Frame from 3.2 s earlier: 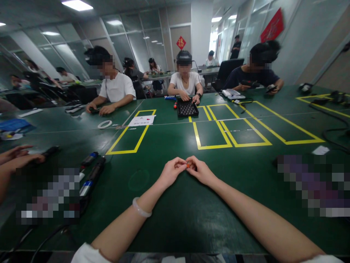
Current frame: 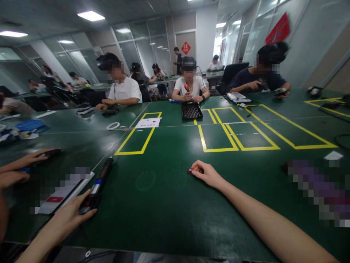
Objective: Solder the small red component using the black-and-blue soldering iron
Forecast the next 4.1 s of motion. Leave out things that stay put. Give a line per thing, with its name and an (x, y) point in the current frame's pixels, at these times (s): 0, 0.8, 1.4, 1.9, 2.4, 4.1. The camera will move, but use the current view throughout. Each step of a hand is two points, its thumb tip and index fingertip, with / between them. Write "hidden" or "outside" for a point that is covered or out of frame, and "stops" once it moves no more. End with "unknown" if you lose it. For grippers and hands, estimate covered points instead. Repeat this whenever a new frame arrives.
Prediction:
black-and-blue soldering iron: (98, 185) (176, 160) (183, 159) (185, 160) (186, 160) (104, 181)
small red component: (190, 170) (191, 170) (191, 174) (185, 177) hidden (105, 186)
left hand: (97, 204)/(98, 190) (175, 180)/(174, 162) (180, 182)/(181, 164) (181, 183)/(182, 165) (182, 180)/(181, 164) (118, 187)/(116, 185)
right hand: (192, 172)/(192, 170) (193, 172)/(193, 170) (187, 178)/(188, 175) (185, 182)/(184, 179) (185, 180)/(182, 180) (190, 173)/(191, 174)

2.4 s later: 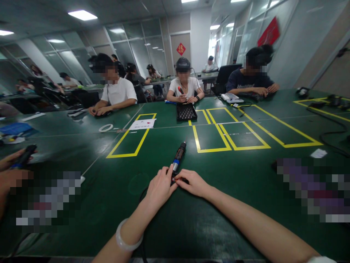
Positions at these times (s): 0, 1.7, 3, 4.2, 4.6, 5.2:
black-and-blue soldering iron: (176, 162) (86, 188) (86, 188) (86, 188) (85, 194) (86, 194)
small red component: hidden (94, 192) (187, 168) stops
left hand: (175, 183)/(175, 166) (108, 192)/(106, 190) (187, 169)/(187, 168) (156, 188)/(160, 174) (81, 220)/(82, 199) (85, 217)/(88, 193)
right hand: (178, 182)/(175, 182) (183, 175)/(184, 176) (188, 169)/(188, 168) stops

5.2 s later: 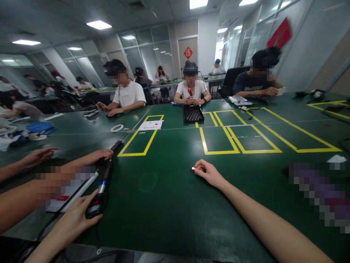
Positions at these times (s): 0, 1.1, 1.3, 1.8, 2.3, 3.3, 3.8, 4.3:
black-and-blue soldering iron: (103, 187) (178, 165) (182, 163) (182, 163) (181, 162) (109, 179) (109, 178) (109, 176)
small red component: (194, 169) (191, 171) (190, 174) (186, 177) (186, 176) (103, 199) (108, 192) (113, 184)
left hand: (101, 209)/(103, 186) (177, 191)/(177, 169) (183, 190)/(181, 168) (183, 190)/(181, 169) (186, 178)/(180, 163) (103, 198)/(102, 187) unknown
right hand: (195, 170)/(195, 169) (193, 173)/(193, 171) (191, 177)/(191, 175) (187, 181)/(187, 178) (191, 179)/(187, 177) stops

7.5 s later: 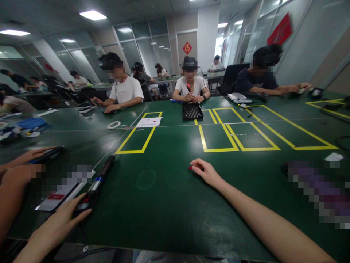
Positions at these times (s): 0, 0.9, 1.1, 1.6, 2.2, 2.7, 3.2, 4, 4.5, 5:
black-and-blue soldering iron: hidden (107, 181) (122, 177) (170, 167) (183, 160) (184, 159) (181, 157) (111, 174) (108, 174) (115, 173)
small red component: (191, 168) (194, 165) (194, 167) (192, 169) (190, 170) (188, 172) hidden hidden (104, 193) (123, 175)
right hand: (193, 168)/(191, 166) (195, 163)/(194, 162) (195, 164)/(194, 162) (193, 169)/(192, 168) (192, 173)/(190, 170) (188, 175)/(188, 174) (189, 173)/(187, 172) (191, 174)/(189, 175) stops

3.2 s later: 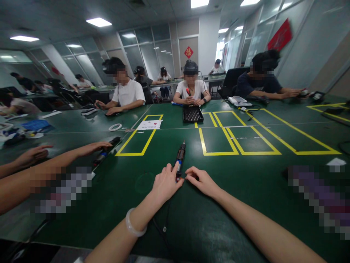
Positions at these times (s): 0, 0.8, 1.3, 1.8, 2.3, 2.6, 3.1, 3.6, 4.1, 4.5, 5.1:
black-and-blue soldering iron: (179, 161) (109, 177) (107, 177) (113, 177) (113, 177) (113, 177) (113, 177) (113, 177) (113, 177) (108, 180) (148, 170)
small red component: hidden hidden (103, 195) (122, 178) (190, 164) (191, 168) (192, 168) (192, 168) (191, 170) stops
left hand: (182, 179)/(179, 163) (106, 192)/(104, 181) (106, 197)/(102, 196) (123, 184)/(124, 179) (191, 163)/(189, 163) (192, 166)/(192, 167) (193, 170)/(192, 166) (192, 171)/(193, 167) (137, 179)/(136, 166) (101, 204)/(102, 186) (150, 191)/(145, 177)
right hand: (188, 177)/(186, 175) (189, 178)/(188, 179) (190, 178)/(188, 179) (189, 177)/(190, 180) (193, 172)/(192, 165) (193, 171)/(192, 168) (194, 169)/(195, 168) (194, 171)/(193, 168) (193, 172)/(192, 170) stops

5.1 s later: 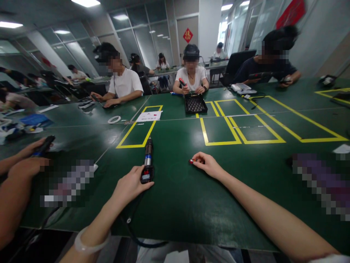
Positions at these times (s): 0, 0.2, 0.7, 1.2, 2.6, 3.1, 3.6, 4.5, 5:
black-and-blue soldering iron: (148, 160) (169, 153) (190, 148) (190, 148) (115, 170) (114, 170) stops
small red component: (191, 161) (192, 161) (195, 160) (192, 161) (109, 189) hidden hidden (193, 158) (193, 159)
left hand: (152, 181)/(147, 168) (174, 176)/(168, 162) (194, 171)/(189, 154) (196, 164)/(189, 151) (110, 186)/(109, 174) unknown

